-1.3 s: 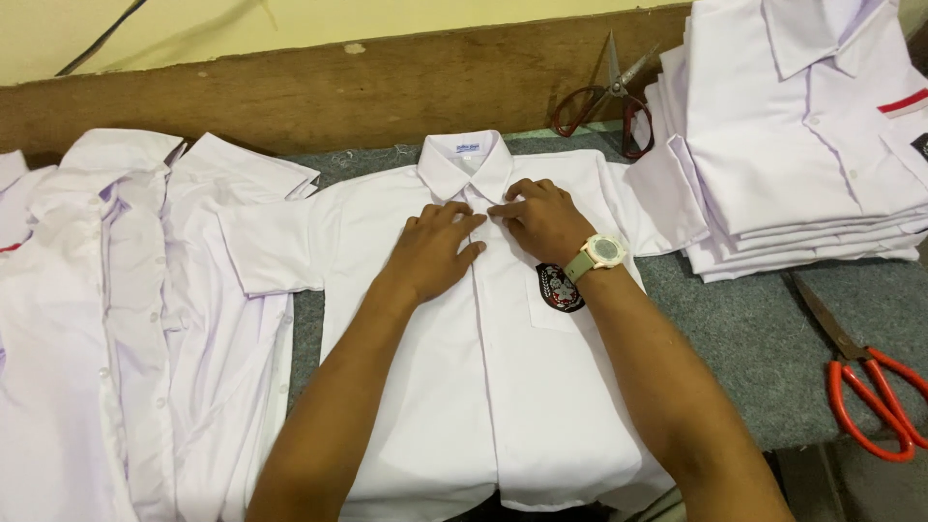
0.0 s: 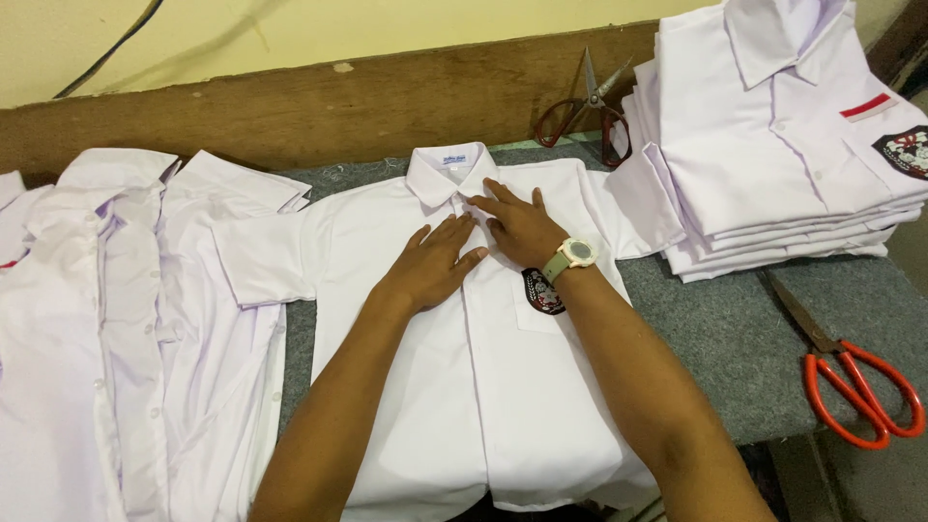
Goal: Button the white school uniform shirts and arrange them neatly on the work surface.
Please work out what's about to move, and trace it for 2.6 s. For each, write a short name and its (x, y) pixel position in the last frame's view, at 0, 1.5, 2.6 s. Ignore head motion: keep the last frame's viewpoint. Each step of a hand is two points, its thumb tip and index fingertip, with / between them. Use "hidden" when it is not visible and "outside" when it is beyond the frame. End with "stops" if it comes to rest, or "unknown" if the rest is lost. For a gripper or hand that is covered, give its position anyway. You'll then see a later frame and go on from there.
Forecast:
left hand: (485, 250)/(475, 220) (407, 193)/(386, 181) (446, 292)/(420, 263)
right hand: (493, 223)/(474, 202) (531, 200)/(536, 178) (524, 202)/(531, 180)

